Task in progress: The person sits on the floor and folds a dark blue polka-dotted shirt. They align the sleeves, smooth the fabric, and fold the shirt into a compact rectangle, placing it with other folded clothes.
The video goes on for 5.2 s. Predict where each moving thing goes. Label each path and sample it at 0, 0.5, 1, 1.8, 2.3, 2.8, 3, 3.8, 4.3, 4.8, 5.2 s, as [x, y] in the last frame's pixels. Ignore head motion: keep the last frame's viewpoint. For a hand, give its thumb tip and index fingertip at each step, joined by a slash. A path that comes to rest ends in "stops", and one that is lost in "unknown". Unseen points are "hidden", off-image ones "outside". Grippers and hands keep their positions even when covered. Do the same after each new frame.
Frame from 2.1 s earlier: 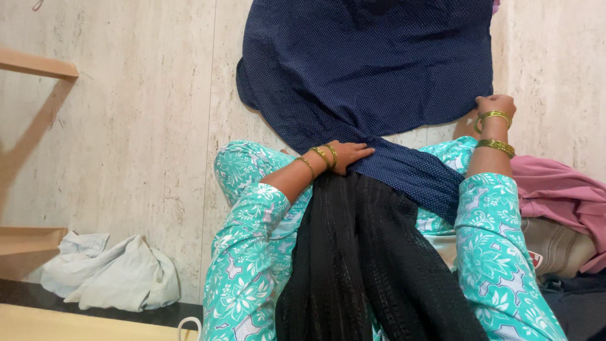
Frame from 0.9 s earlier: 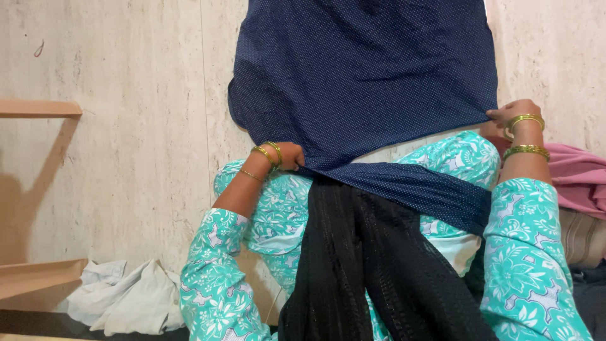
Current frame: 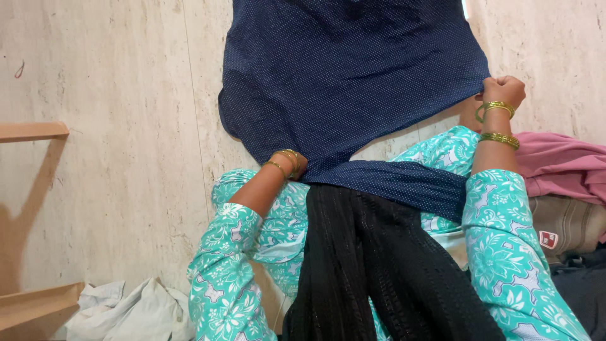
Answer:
dark blue polka-dotted shirt: [350, 66] [355, 62] [352, 69] [347, 75] [342, 71] [335, 46] [335, 43] [328, 49] [322, 85] [322, 78] [320, 76]
left hand: [293, 174]/[294, 173] [280, 146]/[280, 143] [252, 152]/[251, 150] [248, 156]/[247, 153] [249, 147]/[253, 143] [241, 92]/[229, 69] [243, 115]/[229, 95] [227, 126]/[223, 100] [221, 129]/[212, 112] [262, 113]/[256, 94] [229, 116]/[224, 108]
right hand: [489, 80]/[488, 86] [503, 75]/[502, 81] [484, 106]/[486, 111] [476, 129]/[481, 136] [490, 93]/[489, 95] [449, 33]/[462, 20] [468, 48]/[476, 40] [463, 41]/[462, 44] [458, 95]/[470, 89] [365, 102]/[364, 87] [357, 108]/[360, 89]

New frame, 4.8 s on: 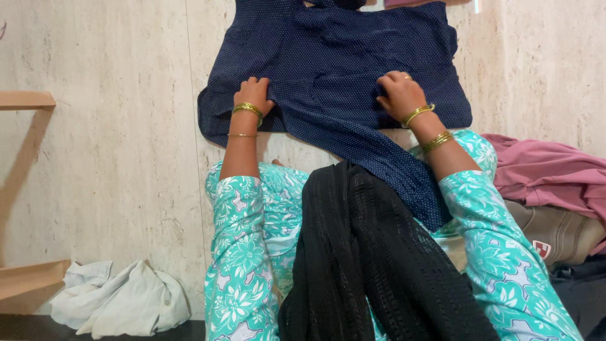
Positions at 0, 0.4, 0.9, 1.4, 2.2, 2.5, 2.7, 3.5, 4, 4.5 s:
left hand: [271, 103]/[266, 83] [236, 104]/[232, 95] [232, 91]/[230, 86] [265, 122]/[255, 109] [268, 121]/[258, 108] stops
right hand: [379, 99]/[379, 83] [369, 104]/[374, 85] [460, 65]/[481, 57] [468, 38]/[465, 34] [443, 57]/[454, 50] [445, 61]/[452, 57] [444, 59]/[449, 53] [446, 65]/[451, 56] [454, 62]/[451, 52] [449, 50]/[449, 50]

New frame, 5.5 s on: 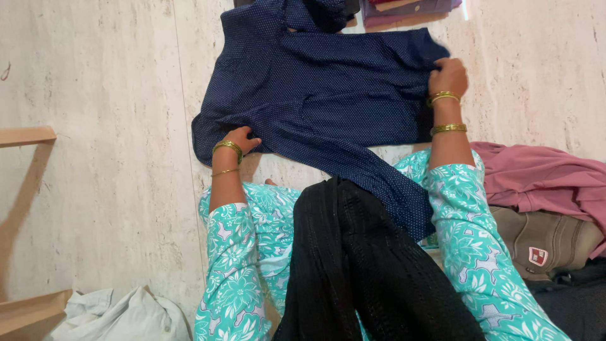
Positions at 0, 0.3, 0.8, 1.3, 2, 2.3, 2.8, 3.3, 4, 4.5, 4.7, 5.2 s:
left hand: [259, 141]/[248, 129] [260, 142]/[248, 130] [260, 146]/[248, 130] [263, 143]/[249, 137] [265, 139]/[251, 124] [255, 125]/[242, 112] [255, 120]/[253, 128] [262, 128]/[258, 136] [263, 130]/[260, 137] [264, 134]/[260, 140] [262, 136]/[260, 140] [258, 135]/[259, 138]
right hand: [434, 72]/[434, 67] [416, 78]/[427, 63] [288, 151]/[285, 123] [312, 113]/[326, 95] [404, 94]/[420, 64] [409, 96]/[420, 82] [373, 165]/[369, 162] [367, 173]/[353, 171] [377, 111]/[385, 95] [395, 95]/[394, 94] [473, 73]/[458, 70] [504, 71]/[483, 64]

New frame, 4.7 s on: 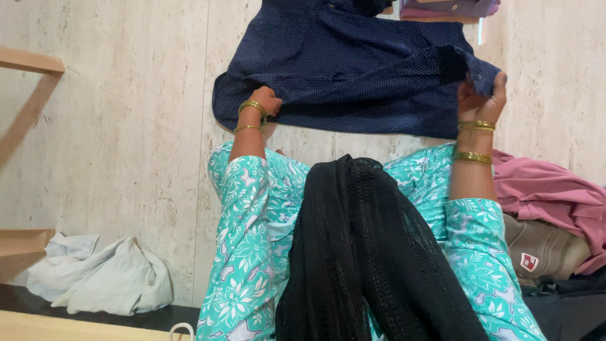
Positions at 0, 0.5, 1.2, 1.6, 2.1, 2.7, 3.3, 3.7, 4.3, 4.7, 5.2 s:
dark blue polka-dotted shirt: [346, 73] [348, 71] [354, 70] [356, 65] [354, 68] [352, 72] [351, 72] [352, 73] [358, 69] [353, 70] [350, 67]
left hand: [279, 102]/[276, 107] [276, 101]/[275, 104] [275, 83]/[268, 69] [285, 95]/[278, 66] [272, 78]/[270, 76] [272, 107]/[266, 106] [273, 111]/[265, 105] [281, 105]/[277, 97] [326, 76]/[335, 68] [331, 81]/[333, 82] [321, 68]/[321, 63]
right hand: [505, 73]/[490, 68] [533, 78]/[514, 68] [473, 82]/[516, 75] [462, 75]/[470, 71] [490, 76]/[484, 76] [495, 85]/[489, 93] [530, 102]/[547, 102] [421, 90]/[419, 90] [365, 121]/[364, 115] [367, 118]/[366, 117] [361, 129]/[365, 126]

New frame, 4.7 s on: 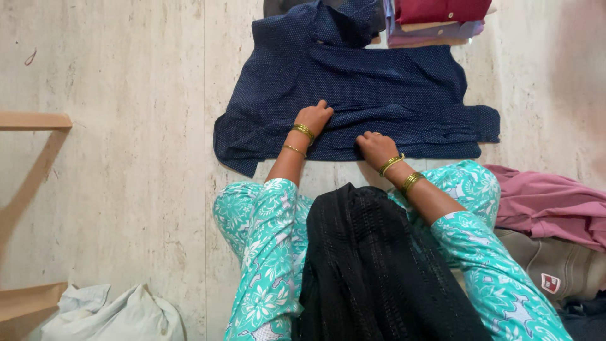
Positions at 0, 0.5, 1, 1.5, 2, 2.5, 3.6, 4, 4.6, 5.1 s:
left hand: [325, 114]/[327, 115] [315, 103]/[314, 98] [352, 138]/[357, 131] [352, 147]/[358, 122] [351, 148]/[357, 121] [352, 147]/[357, 121] [348, 146]/[347, 113] [313, 145]/[310, 118] [295, 162]/[291, 134] [295, 163]/[293, 146]
right hand: [363, 145]/[363, 145] [359, 157]/[362, 154] [357, 158]/[360, 155] [356, 156]/[359, 155] [356, 155]/[360, 155] [356, 155]/[359, 155] [357, 155]/[359, 155] [359, 155]/[360, 154] [360, 155]/[362, 154] [366, 149]/[365, 134]

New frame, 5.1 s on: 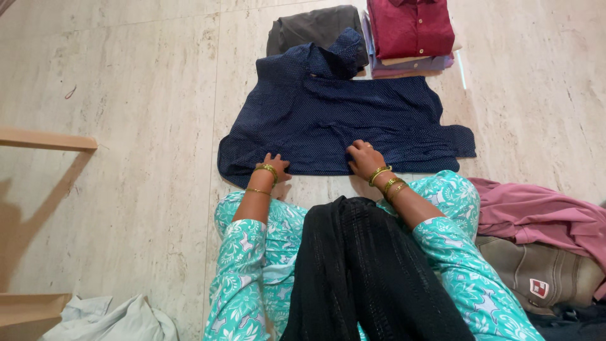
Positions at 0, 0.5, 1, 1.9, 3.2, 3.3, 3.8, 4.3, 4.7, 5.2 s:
left hand: [289, 178]/[288, 165] [285, 176]/[280, 163] [286, 173]/[279, 156] [326, 174]/[321, 152] [266, 172]/[269, 169] [272, 171]/[274, 169] [273, 162]/[279, 161] [273, 159]/[275, 156] [271, 163]/[276, 160] [271, 166]/[273, 162]
right hand: [351, 164]/[350, 151] [381, 157]/[401, 138] [371, 159]/[401, 135] [338, 166]/[341, 142] [453, 130]/[472, 131] [450, 131]/[467, 132] [446, 139]/[464, 140] [455, 129]/[460, 131] [472, 108]/[474, 107] [497, 107]/[497, 105]

